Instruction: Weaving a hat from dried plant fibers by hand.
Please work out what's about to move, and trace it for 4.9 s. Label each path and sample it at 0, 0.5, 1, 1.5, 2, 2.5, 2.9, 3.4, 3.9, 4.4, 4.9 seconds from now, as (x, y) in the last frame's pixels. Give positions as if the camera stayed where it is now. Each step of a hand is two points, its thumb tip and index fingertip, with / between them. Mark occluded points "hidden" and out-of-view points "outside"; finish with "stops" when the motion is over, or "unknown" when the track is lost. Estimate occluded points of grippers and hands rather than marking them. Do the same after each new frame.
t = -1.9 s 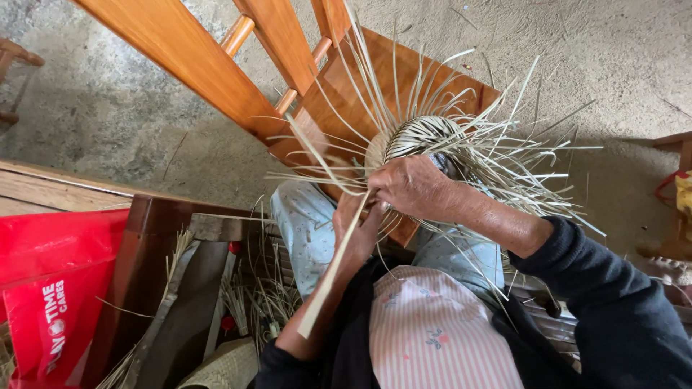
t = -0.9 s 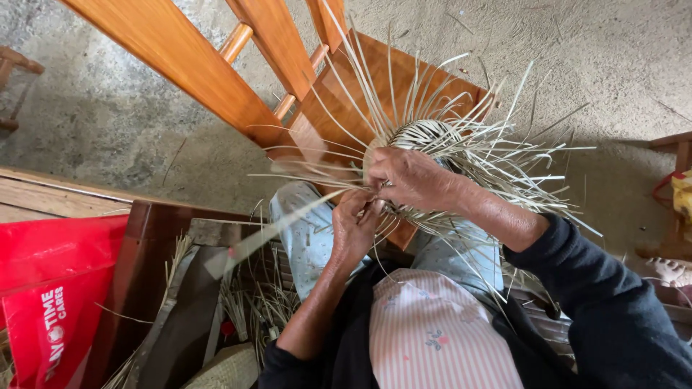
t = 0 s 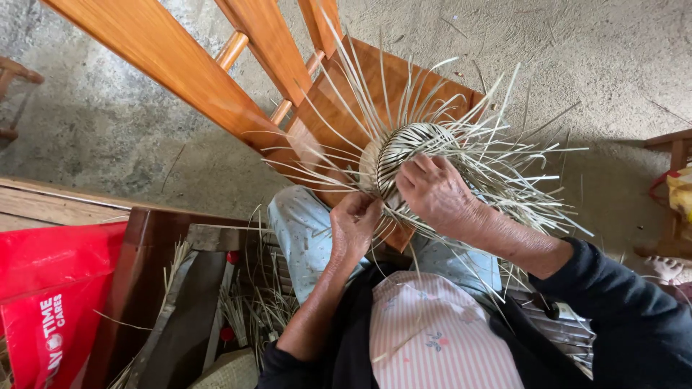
left hand: (378, 203)/(376, 205) (387, 207)/(375, 201) (369, 195)/(369, 198) (377, 220)/(371, 215) (369, 224)/(367, 218) (369, 221)/(365, 221) (376, 223)/(368, 225) (350, 217)/(350, 209) (377, 216)/(371, 216) (378, 209)/(377, 209) (383, 211)/(380, 212)
right hand: (407, 183)/(410, 187) (381, 199)/(395, 197) (395, 231)/(401, 230) (356, 206)/(347, 204) (359, 202)/(353, 202) (359, 199)/(347, 198) (361, 199)/(343, 195) (360, 196)/(336, 195) (360, 197)/(343, 187) (363, 206)/(353, 204) (400, 219)/(399, 228)

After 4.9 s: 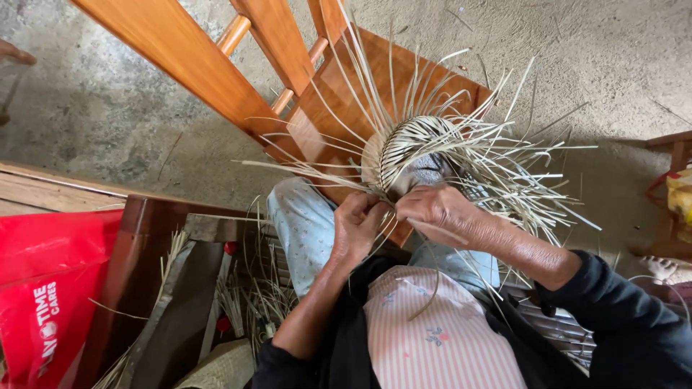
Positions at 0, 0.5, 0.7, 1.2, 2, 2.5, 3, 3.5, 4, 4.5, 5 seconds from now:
single dried fiber strand: hidden hidden hidden hidden hidden hidden hidden hidden (333, 281) (356, 263) (351, 333)
left hand: (386, 205)/(382, 206) (382, 208)/(379, 209) (376, 205)/(376, 205) (370, 236)/(364, 203) (383, 196)/(378, 199) (388, 189)/(380, 188) (392, 200)/(385, 201) (230, 262)/(238, 270) (316, 285)/(321, 298) (357, 266)/(360, 263) (357, 305)/(344, 295)
right hand: (404, 214)/(402, 223) (406, 272)/(406, 271) (405, 272)/(405, 268) (413, 221)/(400, 202) (424, 162)/(433, 169) (432, 156)/(436, 172) (440, 147)/(448, 173) (434, 159)/(450, 173) (372, 292)/(360, 281) (373, 268)/(374, 273) (410, 270)/(411, 267)

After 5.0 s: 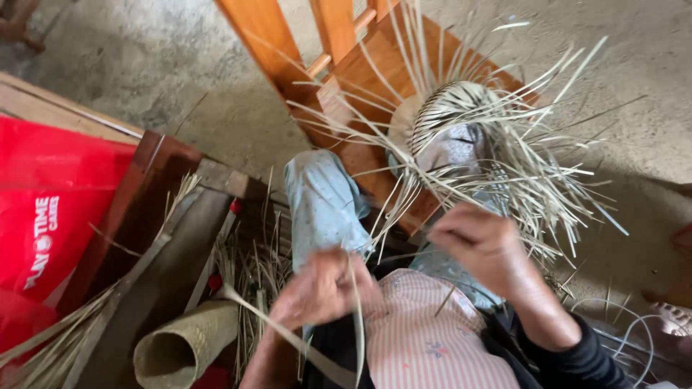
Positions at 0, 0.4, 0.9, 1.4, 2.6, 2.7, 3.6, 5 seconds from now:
single dried fiber strand: (355, 290) (428, 226) (424, 213) (442, 199) (400, 212) (401, 217) (416, 194) (393, 181)
left hand: (366, 263)/(355, 250) (423, 232)/(426, 227) (355, 196)/(356, 197) (280, 184)/(283, 186) (295, 152)/(304, 157) (274, 147)/(281, 148) (413, 202)/(408, 204) (387, 192)/(378, 193)
right hand: (429, 236)/(431, 234) (430, 233)/(432, 228) (486, 236)/(489, 233) (628, 217)/(629, 219) (448, 239)/(443, 242) (453, 245)/(445, 244) (423, 201)/(425, 193) (418, 157)/(426, 155)

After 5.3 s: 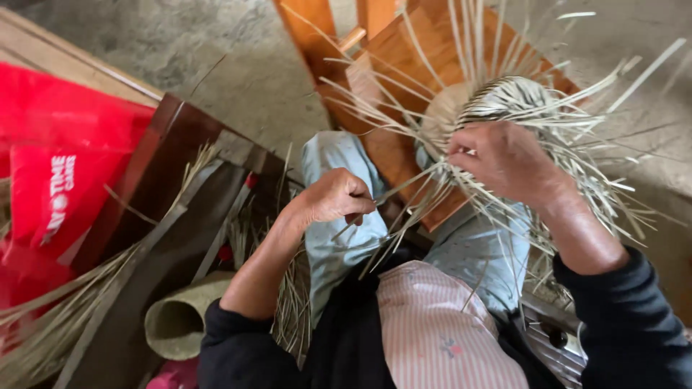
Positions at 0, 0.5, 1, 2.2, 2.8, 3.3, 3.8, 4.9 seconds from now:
single dried fiber strand: (402, 186) (385, 190) hidden hidden hidden hidden hidden hidden
left hand: (376, 209)/(368, 213) (337, 222)/(328, 234) (427, 167)/(432, 160) (440, 161)/(441, 161) (443, 162)/(443, 162) (440, 162)/(440, 164) (446, 154)/(446, 154) (443, 151)/(437, 154)
right hand: (446, 158)/(451, 157) (444, 159)/(451, 156) (440, 159)/(456, 156) (456, 168)/(448, 158) (445, 166)/(447, 162) (445, 149)/(444, 157) (451, 165)/(451, 163) (458, 164)/(467, 160)

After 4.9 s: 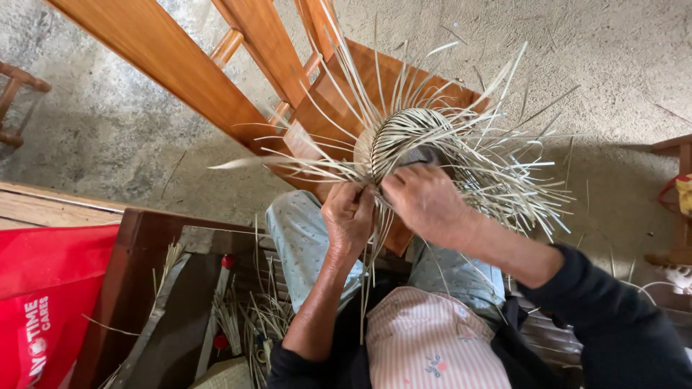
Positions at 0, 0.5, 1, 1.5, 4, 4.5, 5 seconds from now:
left hand: (369, 187)/(366, 192) (369, 189)/(367, 195) (368, 192)/(365, 183) (368, 190)/(364, 204) outside (300, 351)/(300, 354) (304, 354)/(300, 352)
right hand: (385, 195)/(391, 189) (397, 220)/(403, 222) (472, 246)/(474, 245) (551, 269)/(556, 284) unknown

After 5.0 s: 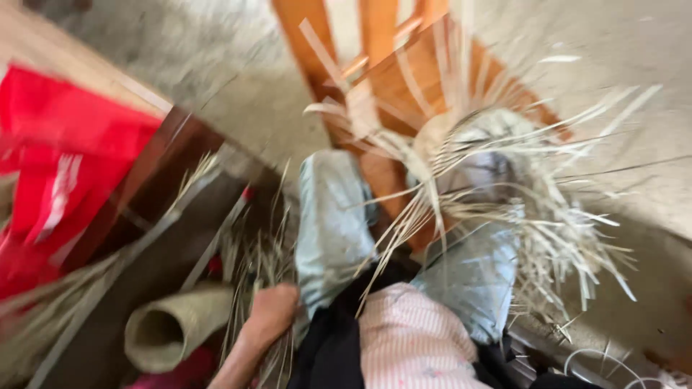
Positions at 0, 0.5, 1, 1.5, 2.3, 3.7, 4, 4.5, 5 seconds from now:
partly woven straw hat on a form: (476, 162) (478, 153) (475, 163) (472, 176) (478, 170) stops
left hand: (293, 304)/(290, 301) (417, 179)/(407, 185) (422, 188)/(418, 188) (428, 202)/(422, 205) (424, 196)/(417, 199) (425, 204)/(422, 201) (424, 205)/(425, 202) (421, 206)/(421, 205) (417, 199)/(418, 189)
right hand: (521, 360)/(507, 358) (444, 210)/(443, 182) (485, 177)/(497, 187) (495, 173)/(493, 194) (452, 210)/(445, 204) (435, 220)/(453, 197) (447, 220)/(452, 185) (435, 208)/(427, 198) (425, 194)/(426, 198)

